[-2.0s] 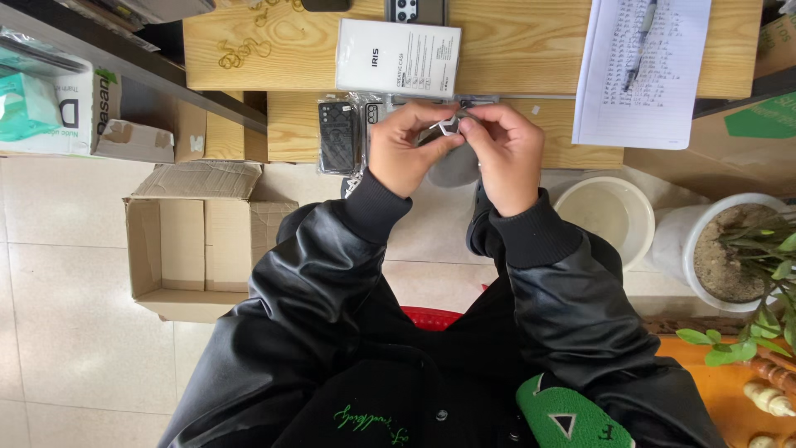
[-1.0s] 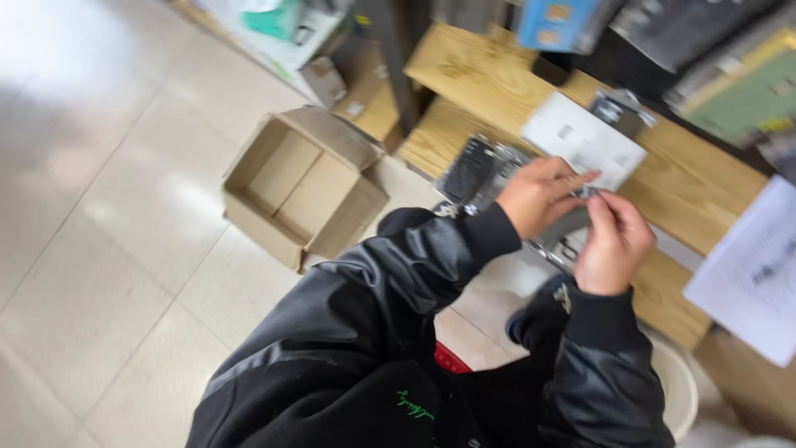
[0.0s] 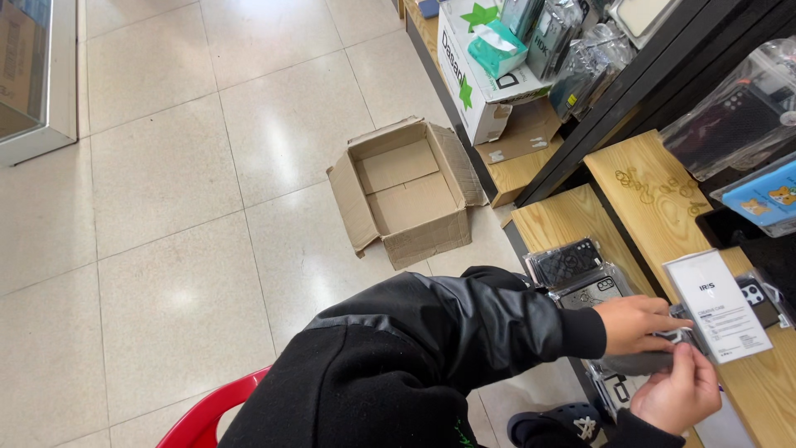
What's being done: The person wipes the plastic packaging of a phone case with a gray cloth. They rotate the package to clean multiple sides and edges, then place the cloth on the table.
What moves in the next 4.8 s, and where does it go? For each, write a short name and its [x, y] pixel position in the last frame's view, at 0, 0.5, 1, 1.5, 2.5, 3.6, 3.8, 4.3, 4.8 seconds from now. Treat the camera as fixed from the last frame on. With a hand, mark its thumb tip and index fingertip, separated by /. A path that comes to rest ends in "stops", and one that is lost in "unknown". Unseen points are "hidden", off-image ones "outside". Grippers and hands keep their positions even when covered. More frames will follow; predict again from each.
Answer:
gray cleaning cloth: [644, 361] [640, 409] [650, 413] [661, 398] [664, 357] [712, 388] [712, 397] [698, 411] [705, 443]
small white plastic hang hook: [674, 336] [685, 390] [683, 390] [683, 389] [687, 333] [729, 375] [729, 386] [711, 404] [769, 421]
left hand: [679, 354]/[697, 327] [690, 412]/[715, 392] [659, 420]/[709, 385] [667, 419]/[712, 388] [665, 373]/[694, 325] [711, 409]/[755, 364] [704, 415]/[753, 374] [689, 438]/[744, 406] [736, 446]/[783, 413]
right hand: [684, 350]/[684, 349] [693, 407]/[691, 404] [708, 407]/[712, 410] [693, 400]/[711, 400] [668, 353]/[700, 353] [735, 406]/[741, 405] [746, 417]/[743, 411] [710, 409]/[734, 419] [732, 441]/[755, 444]

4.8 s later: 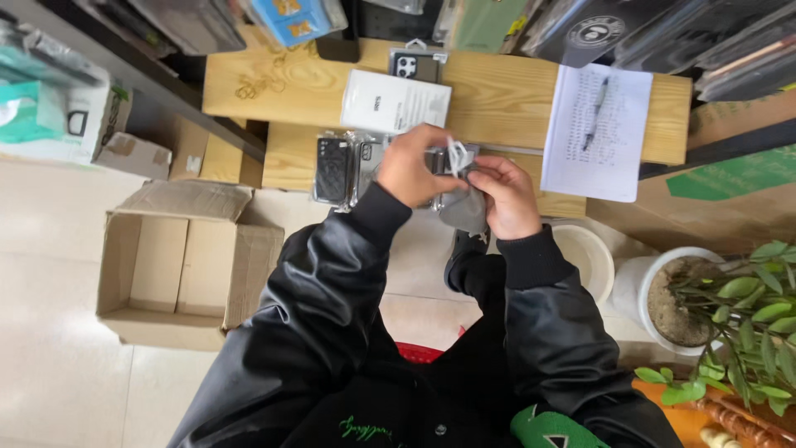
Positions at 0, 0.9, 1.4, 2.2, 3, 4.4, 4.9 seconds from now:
gray cleaning cloth: [463, 202] [454, 180] [464, 203] [506, 147] [500, 117] stops
white IRIS phone case package: [396, 103] [396, 103] [396, 103] [396, 103] [393, 107] [426, 108] [422, 157]
small white plastic hang hook: [458, 156] [426, 177] [438, 206] [407, 122] [359, 106] [436, 134] [456, 149]
left hand: [467, 189]/[454, 143] [421, 206]/[428, 168] [427, 238]/[446, 202] [424, 142]/[402, 120] [385, 116]/[350, 107] [445, 152]/[433, 119] [407, 141]/[407, 133]
right hand: [469, 181]/[477, 165] [463, 183]/[465, 175] [454, 204]/[463, 182] [514, 134]/[516, 126] [460, 167]/[467, 147] [439, 153]/[445, 138] [450, 162]/[461, 148]

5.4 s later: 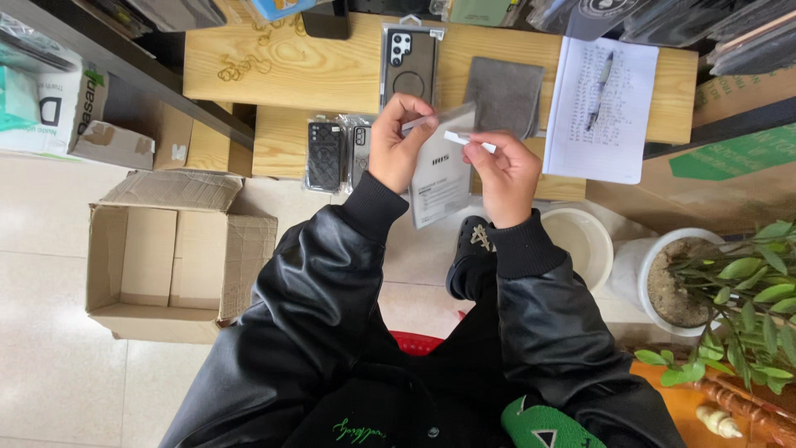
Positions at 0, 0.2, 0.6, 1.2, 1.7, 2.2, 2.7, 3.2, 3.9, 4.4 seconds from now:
white IRIS phone case package: [442, 167] [441, 171] [442, 169] [448, 179] [431, 179] [430, 176] [428, 184] [434, 182] [436, 185] [432, 189]
small white plastic hang hook: [469, 141] [470, 140] [459, 135] [465, 140] [452, 133] [446, 129] [446, 128] [477, 109] [473, 110] [471, 116]
left hand: [434, 124]/[429, 118] [433, 119]/[434, 119] [445, 130]/[446, 128] [458, 149]/[457, 134] [441, 145]/[444, 131] [429, 137]/[432, 130] [426, 143]/[433, 132] [432, 142]/[474, 149] [442, 158]/[476, 129] [440, 155]/[470, 138]
right hand: [470, 150]/[475, 143] [466, 149]/[475, 140] [461, 149]/[466, 142] [466, 148]/[471, 137] [456, 147]/[469, 145] [460, 146]/[464, 137] [453, 162]/[463, 144] [479, 139]/[476, 130] [470, 144]/[466, 138] [471, 145]/[471, 148]

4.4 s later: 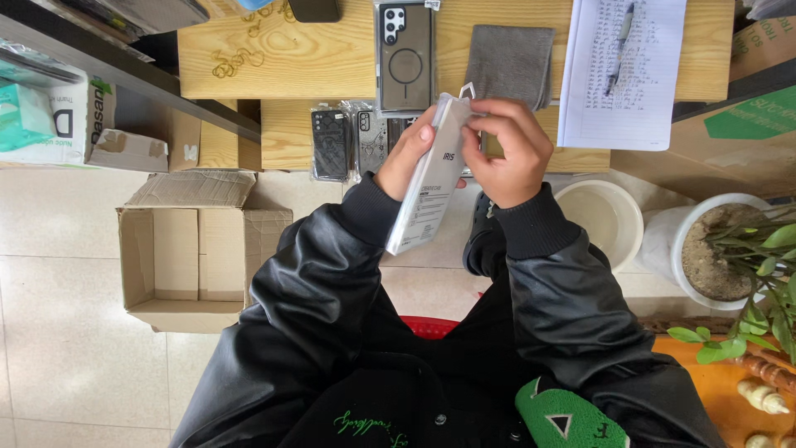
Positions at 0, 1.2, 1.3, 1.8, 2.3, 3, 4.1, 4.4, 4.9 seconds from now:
gray cleaning cloth: [510, 65] [510, 65] [510, 65] [513, 73] [536, 103] [446, 117] [486, 102] [446, 114] [394, 173]
white IRIS phone case package: [430, 174] [417, 151] [410, 150] [407, 145] [413, 143] [424, 164] [419, 136] [436, 166] [368, 109]
small white plastic hang hook: [466, 92] [422, 57] [415, 55] [415, 54] [423, 57] [420, 67] hidden hidden [338, 29]
left hand: [434, 138]/[469, 116] [395, 118]/[429, 86] [386, 104]/[436, 90] [376, 97]/[436, 88] [394, 100]/[429, 87] [424, 120]/[440, 92] [397, 93]/[441, 95] [430, 114]/[441, 87] [310, 69]/[373, 51]
right hand: [468, 124]/[467, 128] [511, 95]/[507, 109] [511, 84]/[512, 112] [516, 92]/[533, 107] [569, 77]/[565, 124] [414, 164]/[411, 108] [495, 141]/[475, 102] [435, 155]/[436, 102] [394, 214]/[366, 180]

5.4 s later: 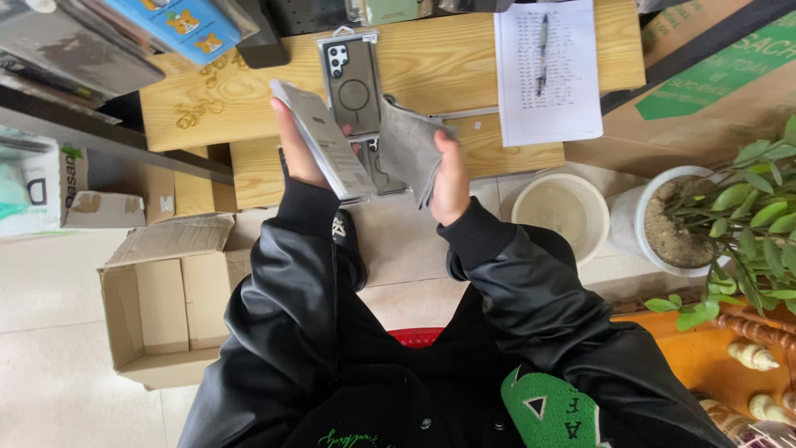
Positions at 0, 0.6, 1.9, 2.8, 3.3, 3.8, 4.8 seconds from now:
gray cleaning cloth: [410, 149] [455, 116] [447, 142] [417, 109] [410, 120] [402, 121] [398, 134]
white IRIS phone case package: [323, 139] [401, 152] [346, 87] [285, 88] stops
small white plastic hang hook: [339, 78] [398, 83] [344, 27] [332, 29] stops
left hand: [269, 117]/[321, 102] [374, 146]/[365, 116] [330, 85]/[320, 62] [429, 154]/[409, 120] [420, 148]/[398, 119] [397, 141]/[395, 146] [361, 123]/[367, 123]
right hand: [440, 140]/[414, 131] [482, 106]/[462, 94] [478, 129]/[465, 120] [431, 128]/[428, 141] [425, 133]/[417, 138] [398, 140]/[402, 126] [426, 127]/[424, 122]

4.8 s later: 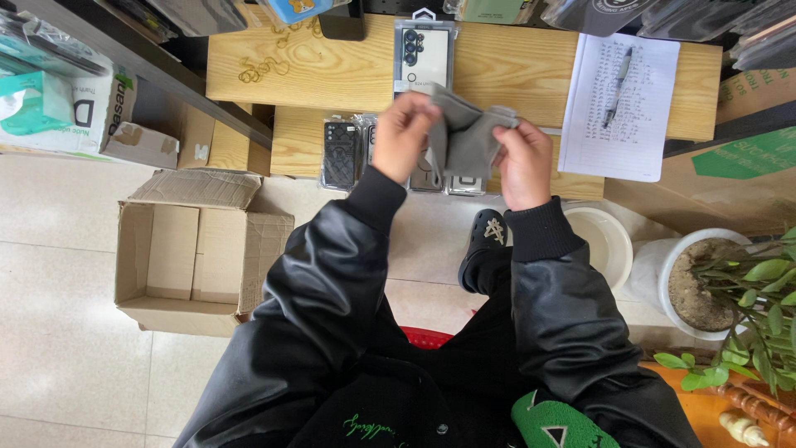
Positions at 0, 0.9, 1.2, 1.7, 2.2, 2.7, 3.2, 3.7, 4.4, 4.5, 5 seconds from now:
gray cleaning cloth: [465, 134] [470, 100] [460, 107] [464, 109] [472, 140] [468, 140] [473, 127] [450, 134] [449, 135] [454, 134] [462, 171]
left hand: [432, 116]/[437, 117] [365, 70]/[366, 87] [358, 69]/[363, 66] [354, 68]/[360, 95] [432, 109]/[428, 111] [470, 143]/[462, 138] [479, 150]/[466, 131] [436, 124]/[437, 117] [417, 115]/[416, 110] [415, 122]/[420, 117] [471, 155]/[454, 159]
right hand: [495, 133]/[494, 128] [576, 104]/[578, 139] [560, 111]/[576, 129] [576, 106]/[584, 123] [532, 115]/[537, 129] [477, 143]/[479, 140] [474, 150]/[474, 130] [470, 151]/[482, 139] [483, 146]/[488, 136] [490, 141]/[499, 133] [473, 152]/[484, 129]

